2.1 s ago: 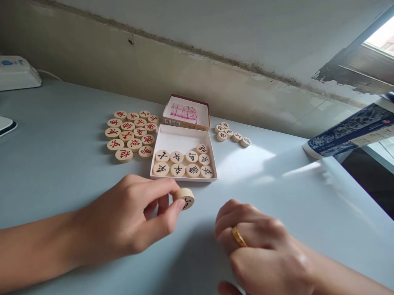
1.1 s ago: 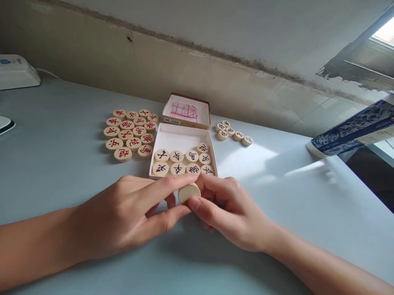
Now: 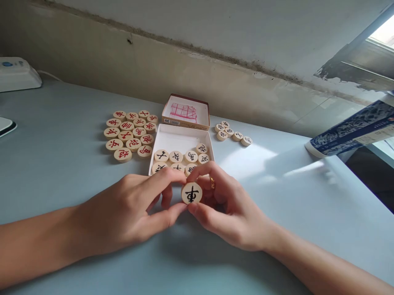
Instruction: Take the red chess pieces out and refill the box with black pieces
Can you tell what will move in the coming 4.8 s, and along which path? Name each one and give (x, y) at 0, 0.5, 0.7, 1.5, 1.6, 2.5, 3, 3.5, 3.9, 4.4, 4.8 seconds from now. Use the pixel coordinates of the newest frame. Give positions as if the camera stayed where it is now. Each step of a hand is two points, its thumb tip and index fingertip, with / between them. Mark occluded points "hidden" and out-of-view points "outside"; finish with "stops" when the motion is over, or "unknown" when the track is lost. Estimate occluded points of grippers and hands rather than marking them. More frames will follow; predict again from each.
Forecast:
round wooden chess piece with black 車: (191, 193) (189, 194) (189, 195) (189, 192) (187, 191) (187, 197) (184, 198) (184, 199) (188, 199) (188, 202) (185, 202)
left hand: (179, 198)/(187, 188) (177, 199)/(185, 192) (177, 195)/(191, 185) (173, 200)/(185, 196) (172, 197)/(186, 190) (170, 201)/(181, 199) (174, 201)/(174, 202) (175, 198)/(183, 201) (171, 199)/(190, 194) (173, 204)/(190, 205) (173, 202)/(193, 197)
right hand: (183, 210)/(190, 190) (188, 211)/(197, 187) (188, 212)/(199, 192) (185, 199)/(198, 186) (186, 198)/(194, 185) (176, 216)/(201, 199) (176, 216)/(202, 214) (182, 202)/(204, 220) (190, 198)/(206, 218) (190, 202)/(199, 215) (183, 206)/(196, 217)

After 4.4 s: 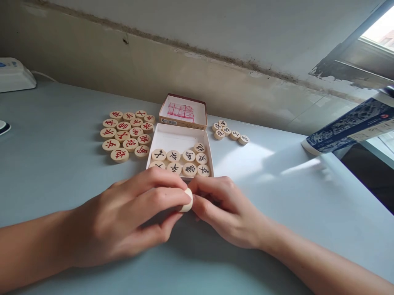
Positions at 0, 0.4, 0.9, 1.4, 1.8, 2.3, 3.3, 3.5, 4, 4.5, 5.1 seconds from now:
round wooden chess piece with black 車: (186, 201) (183, 201) (183, 198) (184, 196) (186, 197) (184, 195) (181, 189) (181, 190) (184, 188) (184, 194) (182, 193)
left hand: (171, 203)/(187, 204) (171, 201)/(190, 196) (177, 200)/(184, 196) (171, 199)/(188, 193) (170, 201)/(192, 188) (171, 199)/(187, 200) (175, 195)/(186, 184) (171, 190)/(185, 191) (167, 195)/(179, 185) (176, 194)/(181, 193) (170, 197)/(182, 188)
right hand: (188, 202)/(196, 214) (180, 205)/(194, 216) (180, 195)/(188, 200) (174, 211)/(185, 205) (188, 204)/(188, 207) (183, 212)/(184, 206) (179, 195)/(178, 199) (178, 193)/(176, 201) (178, 201)/(182, 189) (193, 203)/(189, 197) (183, 205)/(194, 202)

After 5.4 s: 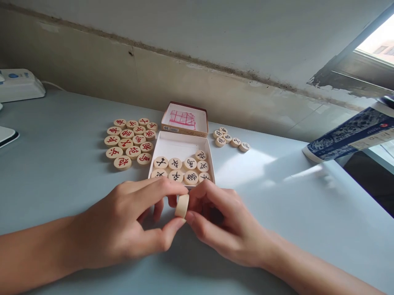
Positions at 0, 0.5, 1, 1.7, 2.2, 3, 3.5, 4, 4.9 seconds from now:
round wooden chess piece with black 車: (182, 206) (185, 212) (187, 209) (185, 211) (183, 206) (183, 200) (185, 195) (187, 200) (204, 162)
left hand: (172, 206)/(188, 199) (183, 216)/(188, 214) (175, 210)/(193, 200) (178, 214)/(194, 199) (173, 209)/(190, 193) (177, 207)/(195, 188) (178, 195)/(186, 195) (178, 201)/(185, 209) (169, 194)/(186, 194)
right hand: (186, 219)/(198, 220) (179, 218)/(198, 226) (188, 217)/(200, 224) (188, 209)/(196, 207) (185, 208)/(199, 218) (184, 212)/(190, 212) (192, 202)/(186, 196) (192, 209)/(194, 213) (208, 165)/(207, 168)

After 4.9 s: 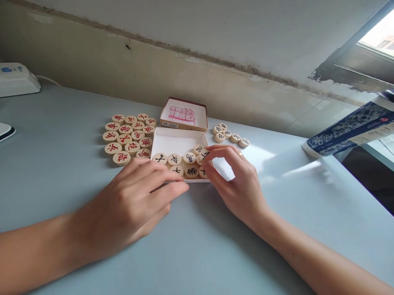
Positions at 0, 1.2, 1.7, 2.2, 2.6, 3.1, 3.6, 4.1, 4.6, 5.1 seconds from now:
round wooden chess piece with black 車: (203, 157) (202, 162) (177, 164) stops
white square cardboard box: (181, 156) (189, 181) (187, 179) (180, 166) (183, 167) (199, 173) (192, 169) (191, 166) (186, 162) (186, 160)
round wooden chess piece with black 炮: (219, 137) (219, 137) (219, 137) (219, 137) (219, 137) (219, 137) (219, 137) (219, 137) (210, 150) (194, 172)
left hand: (168, 188)/(185, 188) (173, 214)/(179, 231) (176, 211)/(191, 215) (163, 190)/(183, 195) (180, 214)/(183, 206) (161, 167)/(170, 169) (169, 175)/(176, 156) (169, 190)/(182, 195) (167, 185)/(180, 190) (164, 184)/(177, 191)
right hand: (207, 160)/(206, 163) (212, 161)/(200, 164) (209, 163)/(192, 164) (205, 160)/(196, 164) (210, 156)/(207, 160) (218, 155)/(206, 152) (220, 151)/(211, 157) (226, 152)/(216, 139) (221, 152)/(217, 150) (201, 182)/(196, 184)

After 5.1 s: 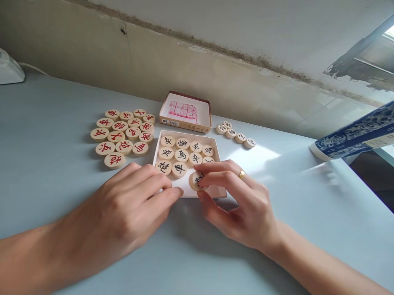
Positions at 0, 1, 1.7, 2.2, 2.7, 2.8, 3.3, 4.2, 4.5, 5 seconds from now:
round wooden chess piece with black 炮: (197, 180) (195, 177) (192, 175) (192, 169) stops
round wooden chess piece with black character: (249, 143) (249, 143) (249, 143) (249, 143) hidden hidden hidden (221, 157) (223, 151) (207, 182)
right hand: (204, 191)/(200, 195) (199, 181)/(197, 186) (197, 180)/(191, 183) (207, 172)/(196, 169) (225, 150)/(230, 135) (226, 151)/(229, 134) (222, 165)/(209, 148) (226, 164)/(213, 154) (222, 156)/(225, 148) (210, 184)/(208, 186)

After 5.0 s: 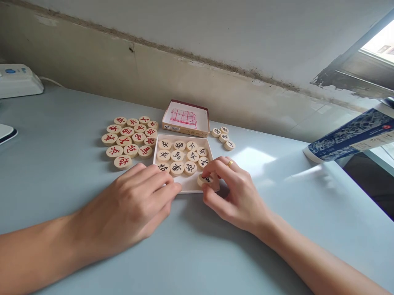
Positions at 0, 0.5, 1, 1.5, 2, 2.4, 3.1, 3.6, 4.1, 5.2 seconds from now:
round wooden chess piece with black character: (205, 179) (203, 177) (203, 177) (202, 174) (200, 182) (200, 182) (195, 199) (190, 220) (189, 208) (189, 219)
left hand: (165, 188)/(178, 191) (167, 189)/(178, 192) (167, 189)/(177, 192) (167, 189)/(177, 192) (167, 190)/(176, 194) (166, 189)/(177, 191) (167, 188)/(181, 187) (177, 220)/(181, 228) (170, 208)/(186, 210) (184, 226)/(181, 218)
right hand: (208, 182)/(206, 184) (209, 179)/(205, 180) (208, 171)/(204, 180) (208, 168)/(205, 180) (205, 179)/(202, 178) (200, 181)/(198, 180) (208, 188)/(195, 190) (201, 231)/(187, 229) (185, 216)/(193, 211) (191, 238)/(201, 222)

